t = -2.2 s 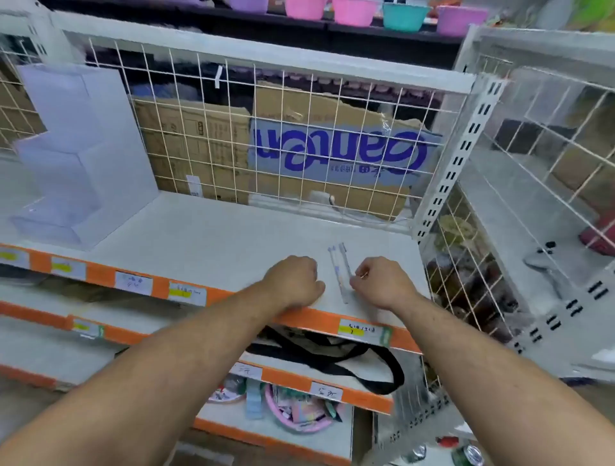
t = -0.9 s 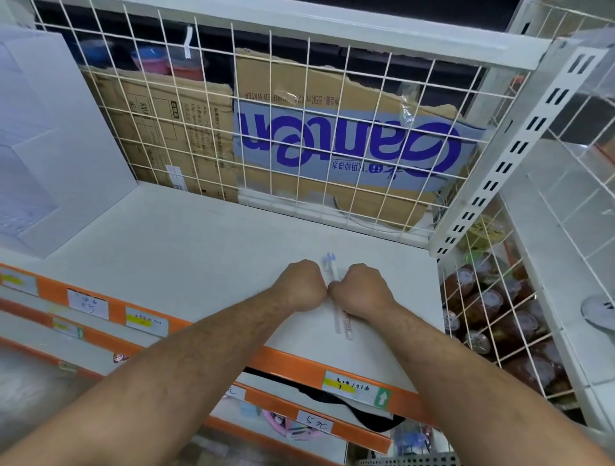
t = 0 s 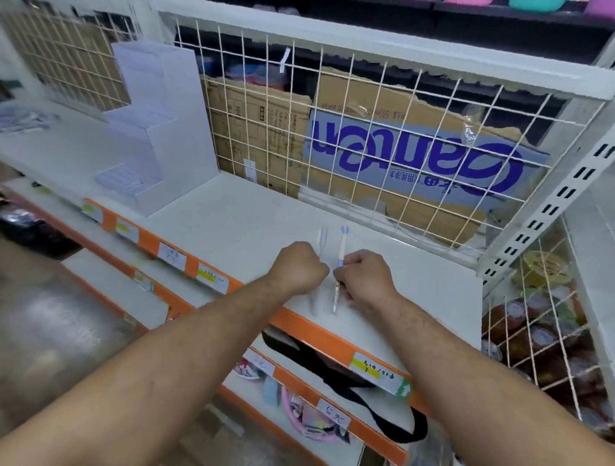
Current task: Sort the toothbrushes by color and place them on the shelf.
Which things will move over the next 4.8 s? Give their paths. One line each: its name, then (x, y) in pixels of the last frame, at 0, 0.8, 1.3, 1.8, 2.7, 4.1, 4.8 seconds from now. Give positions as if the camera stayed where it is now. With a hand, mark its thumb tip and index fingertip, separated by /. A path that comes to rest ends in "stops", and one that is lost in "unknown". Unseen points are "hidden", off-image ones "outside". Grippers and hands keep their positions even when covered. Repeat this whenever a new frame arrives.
pale lavender toothbrush: (317, 272) (17, 260) outside outside outside (45, 135) (56, 123)
cream toothbrush with blue tip: (339, 270) (38, 247) outside outside outside (48, 133) (66, 142)
left hand: (320, 268)/(315, 269) (13, 257)/(6, 256) outside outside outside (38, 131)/(42, 134) (59, 134)/(65, 133)
right hand: (338, 272)/(341, 267) (49, 249)/(46, 246) outside outside outside (62, 141)/(60, 141) (79, 150)/(81, 151)

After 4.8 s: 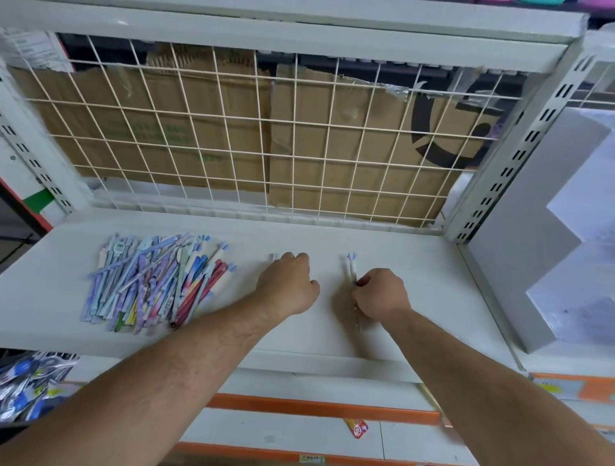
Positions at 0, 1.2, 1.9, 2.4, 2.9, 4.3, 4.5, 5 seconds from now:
pale lavender toothbrush: (274, 258) (271, 275) stops
red toothbrush: (215, 279) (217, 269) hidden hidden (262, 284) (461, 294) (460, 305) (460, 305)
cream toothbrush with blue tip: hidden hidden hidden hidden (260, 274) (419, 297) (419, 299) (379, 296)
cream toothbrush with blue tip: hidden hidden hidden hidden (251, 285) (416, 290) (413, 287) (362, 283)
light blue toothbrush: hidden hidden hidden hidden (248, 286) (413, 302) (409, 302) (359, 301)
left hand: (312, 277)/(304, 271) (217, 284)/(206, 273) (207, 287)/(212, 282) (206, 292)/(215, 287) (266, 262)/(263, 272) (422, 284)/(424, 291) (419, 282)/(421, 286) (369, 280)/(370, 284)
right hand: (361, 291)/(358, 291) (274, 279)/(274, 276) (277, 283)/(274, 280) (284, 289)/(282, 285) (264, 281)/(273, 288) (472, 313)/(468, 311) (449, 299)/(449, 299) (382, 300)/(383, 297)

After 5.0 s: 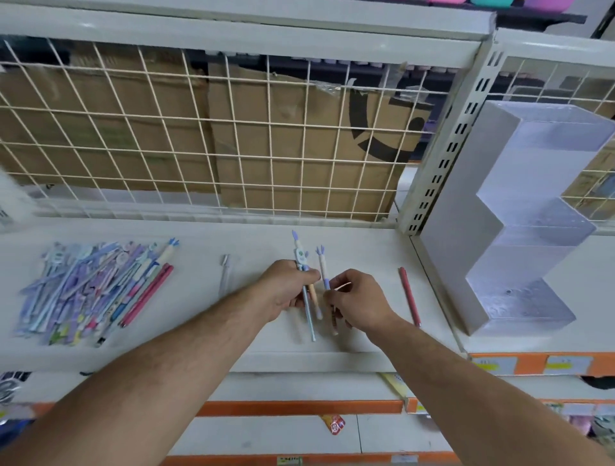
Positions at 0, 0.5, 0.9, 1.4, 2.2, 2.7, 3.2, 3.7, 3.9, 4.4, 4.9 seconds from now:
cream toothbrush with blue tip: (328, 290) (312, 282) (303, 280) stops
cream toothbrush with blue tip: (308, 278) (280, 280) (290, 274) (302, 281) (307, 283) stops
light blue toothbrush: (307, 296) (273, 296) (283, 295) (278, 294) (259, 285) (232, 282) (229, 272) stops
pair of red toothbrushes: (146, 296) (146, 296) (146, 296) (146, 296) (146, 296) (146, 296) (146, 296) (146, 296) (146, 281) hidden hidden
cream, blue and pink toothbrush: (146, 278) (146, 278) (146, 278) (146, 278) (146, 278) (146, 278) (146, 278) (146, 278) (152, 255) (162, 259) (172, 262)
left hand: (317, 275)/(318, 279) (284, 280)/(285, 276) (294, 277)/(294, 276) (283, 271)/(284, 278) (264, 269)/(252, 274) (190, 276)/(192, 278) (155, 278)/(140, 269) (163, 286)/(139, 262) (160, 287)/(142, 275) (150, 287)/(148, 288) (149, 293)/(162, 286)
right hand: (330, 294)/(332, 290) (312, 279)/(318, 288) (285, 294)/(291, 288) (301, 289)/(304, 285) (254, 290)/(260, 287) (233, 290)/(232, 289) (207, 278)/(200, 283) (205, 280)/(198, 286) (204, 282)/(197, 287) (205, 284)/(196, 290) (216, 286)/(209, 292)

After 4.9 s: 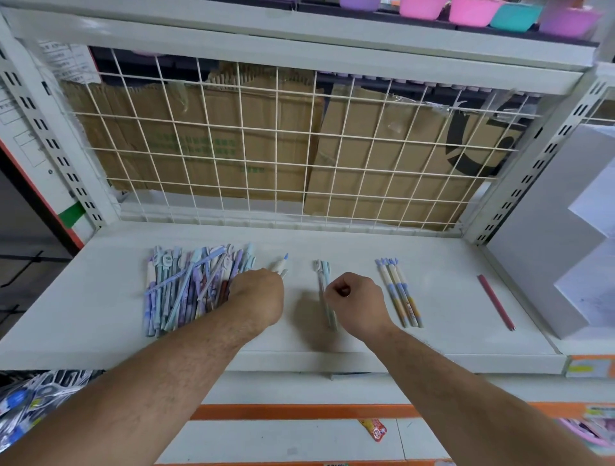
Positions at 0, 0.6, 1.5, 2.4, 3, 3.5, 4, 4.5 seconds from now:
pair of red toothbrushes: hidden (314, 275) (462, 292) (491, 290) (493, 298) stops
blue toothbrush: hidden (307, 301) (430, 309) (459, 310) (440, 311) (456, 301) (479, 289) (482, 299)
cream, blue and pink toothbrush: (281, 266) (307, 261) (425, 269) (454, 272) (428, 268) (413, 273) (436, 273) (434, 272)
grey-green toothbrush: hidden (298, 290) (419, 300) (450, 300) (427, 301) (415, 304) (436, 304) (436, 305)
left hand: (259, 296)/(265, 290) (314, 271)/(310, 280) (429, 285)/(428, 282) (458, 286)/(455, 287) (437, 280)/(435, 284) (424, 282)/(421, 285) (443, 282)/(441, 291) (436, 272)/(446, 284)
right hand: (334, 290)/(330, 295) (325, 289)/(327, 296) (461, 311)/(459, 313) (501, 304)/(505, 299) (443, 311)/(442, 312) (459, 303)/(457, 303) (492, 301)/(489, 295) (445, 290)/(453, 301)

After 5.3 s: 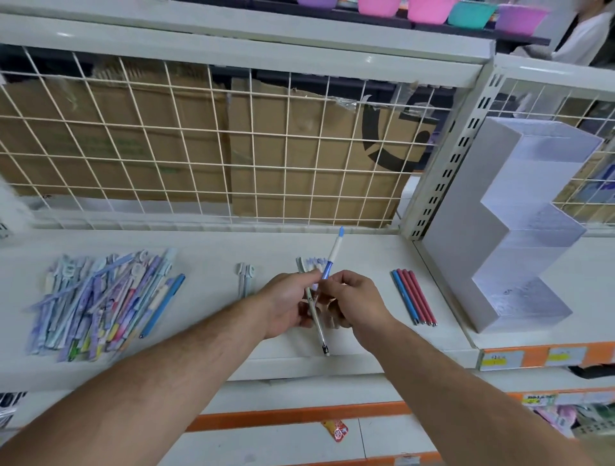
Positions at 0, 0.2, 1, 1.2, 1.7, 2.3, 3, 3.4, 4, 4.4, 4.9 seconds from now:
cream, blue and pink toothbrush: (327, 270) (347, 277) (335, 283) stops
grey-green toothbrush: (313, 307) (302, 302) (307, 299) (296, 296) (261, 298) (254, 279) stops
blue toothbrush: (162, 306) (162, 306) (162, 306) (162, 306) (162, 306) (169, 297) (177, 287) (185, 288) (198, 289) (241, 285) (341, 294)
cream toothbrush with blue tip: (152, 307) (152, 307) (152, 307) (152, 307) hidden hidden hidden hidden (190, 306) (239, 310) (321, 308)
light blue toothbrush: hidden hidden hidden hidden hidden hidden hidden hidden (190, 277) (231, 281) (311, 282)
left hand: (324, 274)/(333, 288) (309, 277)/(316, 292) (313, 295)/(311, 291) (306, 289)/(295, 288) (234, 300)/(238, 301) (171, 289)/(158, 279) (153, 305)/(152, 306) (160, 307)/(162, 305) (193, 291)/(192, 296) (242, 292)/(240, 296) (322, 289)/(322, 295)
right hand: (323, 285)/(327, 291) (343, 290)/(342, 296) (325, 295)/(326, 301) (292, 307)/(301, 301) (266, 303)/(262, 303) (237, 292)/(230, 295) (227, 295)/(218, 299) (233, 297)/(225, 304) (232, 302)/(229, 308) (232, 306)/(246, 312) (344, 314)/(343, 313)

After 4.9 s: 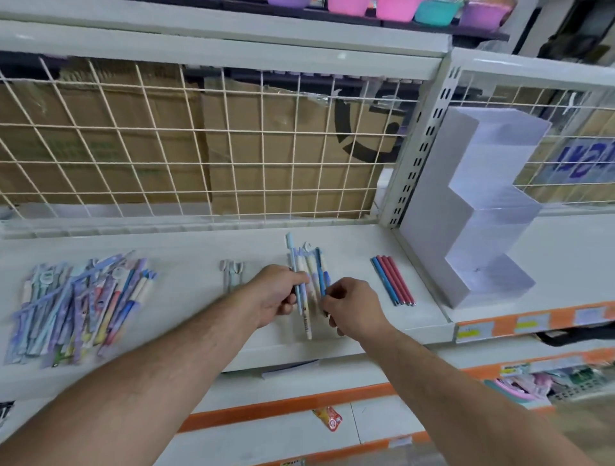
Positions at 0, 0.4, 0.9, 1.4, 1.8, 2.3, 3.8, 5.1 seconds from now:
blue toothbrush: (323, 281) (376, 278) stops
cream toothbrush with blue tip: (305, 296) (339, 291) (338, 288) (316, 274) (312, 265) hidden (306, 281) (306, 281)
light blue toothbrush: (294, 272) (359, 264) (355, 257) (287, 258) (270, 254) (274, 252) (148, 278) (148, 278)
pale mint toothbrush: (306, 252) (335, 248) (329, 241) (284, 246) (274, 249) (280, 251) (208, 292) (204, 297)
left hand: (305, 278)/(305, 283) (337, 275)/(338, 282) (333, 270)/(334, 273) (289, 272)/(291, 274) (281, 270)/(281, 275) (290, 267)/(288, 274) (216, 294)/(202, 301) (134, 305)/(145, 295)
right hand: (327, 300)/(326, 299) (390, 293)/(386, 291) (336, 282)/(342, 287) (321, 281)/(321, 286) (312, 273)/(319, 282) (290, 284)/(292, 280) (240, 294)/(240, 296) (216, 292)/(219, 294)

